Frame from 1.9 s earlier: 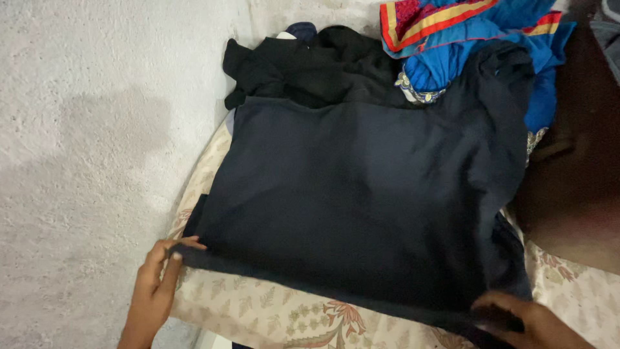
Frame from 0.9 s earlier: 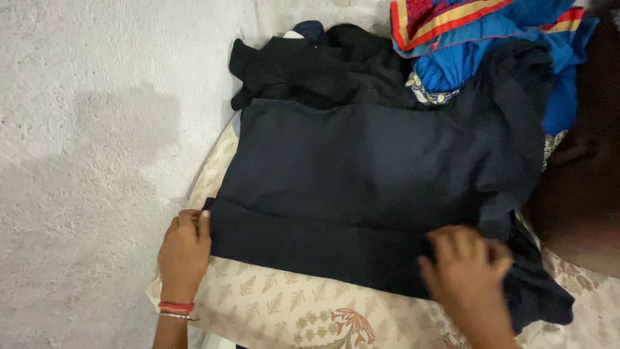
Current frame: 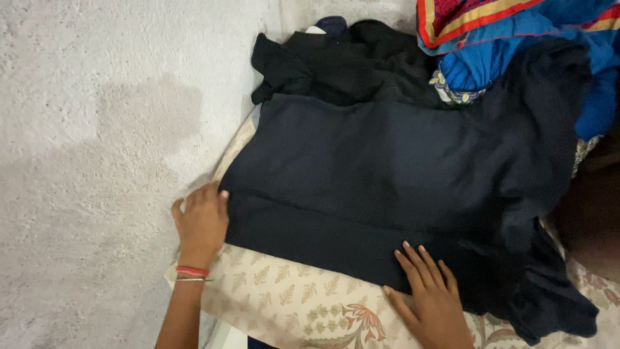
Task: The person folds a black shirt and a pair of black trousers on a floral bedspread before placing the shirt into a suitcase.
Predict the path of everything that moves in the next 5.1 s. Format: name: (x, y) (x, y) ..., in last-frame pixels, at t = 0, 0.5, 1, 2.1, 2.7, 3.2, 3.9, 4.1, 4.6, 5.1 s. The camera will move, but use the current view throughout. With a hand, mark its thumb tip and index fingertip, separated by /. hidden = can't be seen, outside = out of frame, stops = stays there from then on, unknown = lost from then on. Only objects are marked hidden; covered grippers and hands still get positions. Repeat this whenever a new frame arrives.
black long-sleeved shirt: (402, 194) (399, 196) (398, 202) (404, 197) (389, 235) (379, 234) (363, 228) (376, 232) (379, 238) (373, 239)
left hand: (224, 193)/(215, 184) (221, 189)/(213, 179) (251, 192)/(253, 191) (230, 234)/(259, 203) (194, 270)/(229, 227) (385, 291)/(390, 252) outside/(477, 301) outside/(479, 298) outside/(482, 301) outside/(486, 297)
right hand: (387, 290)/(401, 255) (389, 288)/(401, 254) (478, 259)/(476, 237) (483, 290)/(455, 250) outside/(461, 319) (486, 345)/(468, 310) (559, 302)/(564, 294) outside (563, 261)/(587, 256) (539, 220)/(560, 209)

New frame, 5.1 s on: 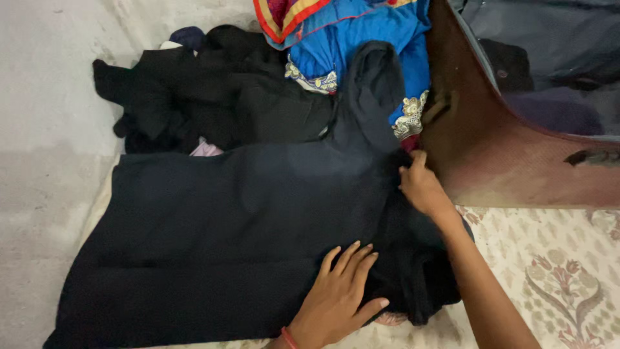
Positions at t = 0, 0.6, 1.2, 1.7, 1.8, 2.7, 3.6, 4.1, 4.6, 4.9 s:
left hand: (385, 298)/(370, 252) (371, 283)/(366, 247) (367, 285)/(368, 247) (392, 278)/(414, 242) (388, 263)/(413, 237) (378, 254)/(385, 226) (401, 263)/(391, 240) (397, 266)/(373, 247) (401, 259)/(390, 225) (424, 296)/(416, 254)
right hand: (400, 169)/(412, 155) (417, 315)/(432, 308) (466, 253)/(448, 260) (417, 251)/(402, 250) (426, 260)/(413, 249) (442, 282)/(446, 273) (406, 275)/(417, 248) (428, 283)/(440, 274) (480, 297)/(484, 285) (540, 249)/(551, 246)

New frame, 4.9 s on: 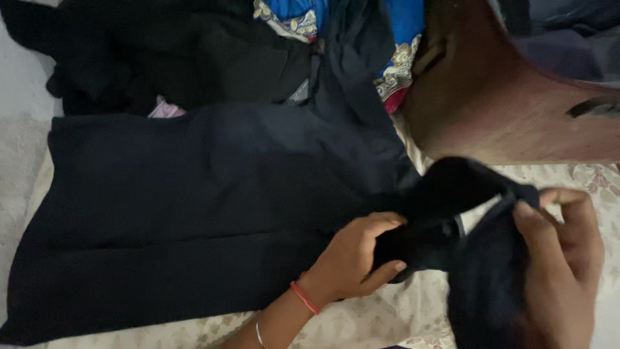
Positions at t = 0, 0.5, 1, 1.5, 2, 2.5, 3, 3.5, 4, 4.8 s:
black long-sleeved shirt: (247, 206) (235, 220) (236, 211) (247, 210) (262, 206) (270, 206) (266, 200) (248, 209) (256, 208) (250, 210)
left hand: (403, 265)/(396, 222) (327, 201)/(323, 174) (364, 217)/(334, 167) (402, 224)/(388, 213) (434, 191)/(434, 189) (426, 207)/(445, 193) (323, 227)/(310, 200) (324, 209)/(305, 202) (130, 146)/(116, 149) (104, 219)/(105, 206)
right hand: (524, 213)/(535, 209) (410, 196)/(419, 185) (457, 270)/(457, 250) (414, 271)/(437, 259) (432, 270)/(445, 249) (468, 259)/(482, 247) (403, 252)/(437, 223) (375, 236)/(410, 206) (374, 236)/(409, 208) (405, 214)/(420, 185)

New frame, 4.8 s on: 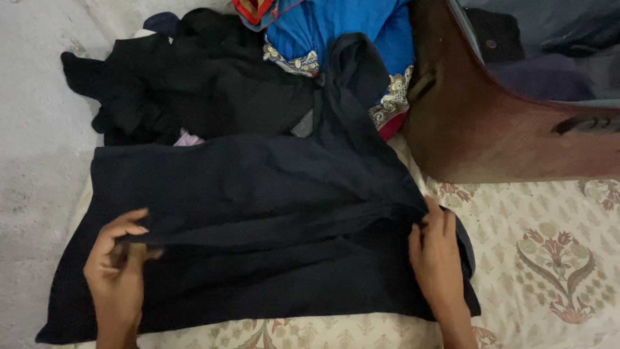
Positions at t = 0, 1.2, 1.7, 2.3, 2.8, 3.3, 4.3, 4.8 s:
left hand: (144, 240)/(146, 228) (116, 274)/(91, 265) (317, 233)/(322, 230) (304, 246)/(296, 217) (206, 266)/(168, 245) (191, 265)/(153, 248) (99, 276)/(82, 276) (79, 281)/(65, 287)
right hand: (414, 227)/(427, 198) (426, 292)/(405, 254) (431, 291)/(408, 243) (380, 282)/(370, 229) (323, 246)/(337, 210) (322, 244)/(338, 209) (292, 258)/(308, 219) (304, 250)/(316, 221)

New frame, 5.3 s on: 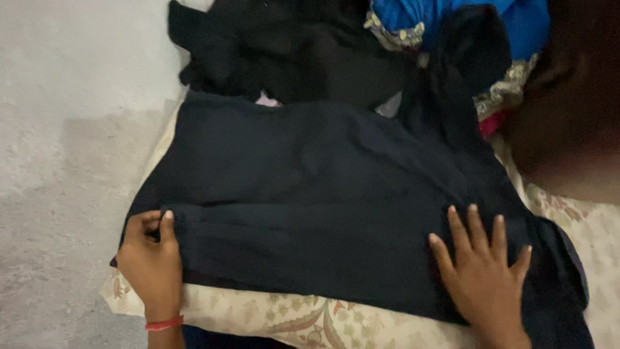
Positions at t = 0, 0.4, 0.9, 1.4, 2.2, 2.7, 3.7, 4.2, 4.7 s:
black long-sleeved shirt: (344, 208) (351, 208) (357, 203) (352, 197) (354, 224) (360, 232) (338, 250) (330, 239) (334, 230)
left hand: (169, 216)/(160, 217) (250, 260)/(227, 216) (238, 282)/(260, 230) (190, 255)/(228, 215) (166, 280)/(211, 234) (232, 321)/(223, 248) (337, 213)/(328, 166) (271, 148)/(270, 129) (233, 138)/(243, 124)
right hand: (433, 243)/(455, 209) (422, 280)/(433, 227) (443, 312)/(431, 240) (482, 291)/(437, 239) (469, 332)/(465, 271) (461, 337)/(461, 279) (340, 223)/(347, 173) (358, 175)/(357, 150) (414, 153)/(405, 136)

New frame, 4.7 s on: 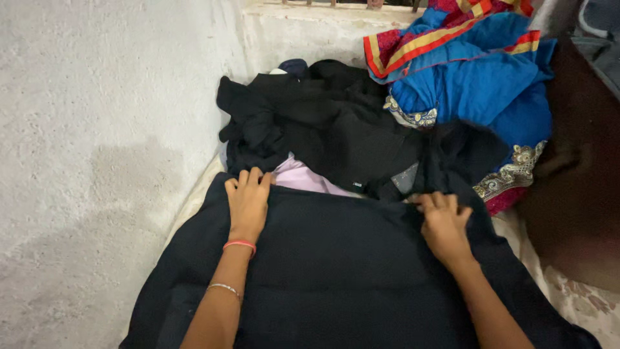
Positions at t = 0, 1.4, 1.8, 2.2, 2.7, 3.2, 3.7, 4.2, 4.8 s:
black long-sleeved shirt: (349, 286) (347, 312) (351, 338) (349, 343) (360, 339) (347, 331) (355, 329) stops
left hand: (261, 190)/(271, 178) (202, 216)/(211, 206) (185, 265)/(195, 256) (156, 270)/(165, 271) (196, 236)/(188, 233) (309, 284)/(294, 243) (311, 279)/(292, 240) (429, 297)/(408, 254) (447, 299)/(431, 247)
right hand: (428, 215)/(419, 198) (441, 261)/(449, 247) (450, 312)/(458, 304) outside/(443, 346) (363, 300)/(363, 274) (358, 296)/(358, 259) (363, 288)/(371, 254) (561, 289)/(523, 248) (570, 287)/(584, 288)

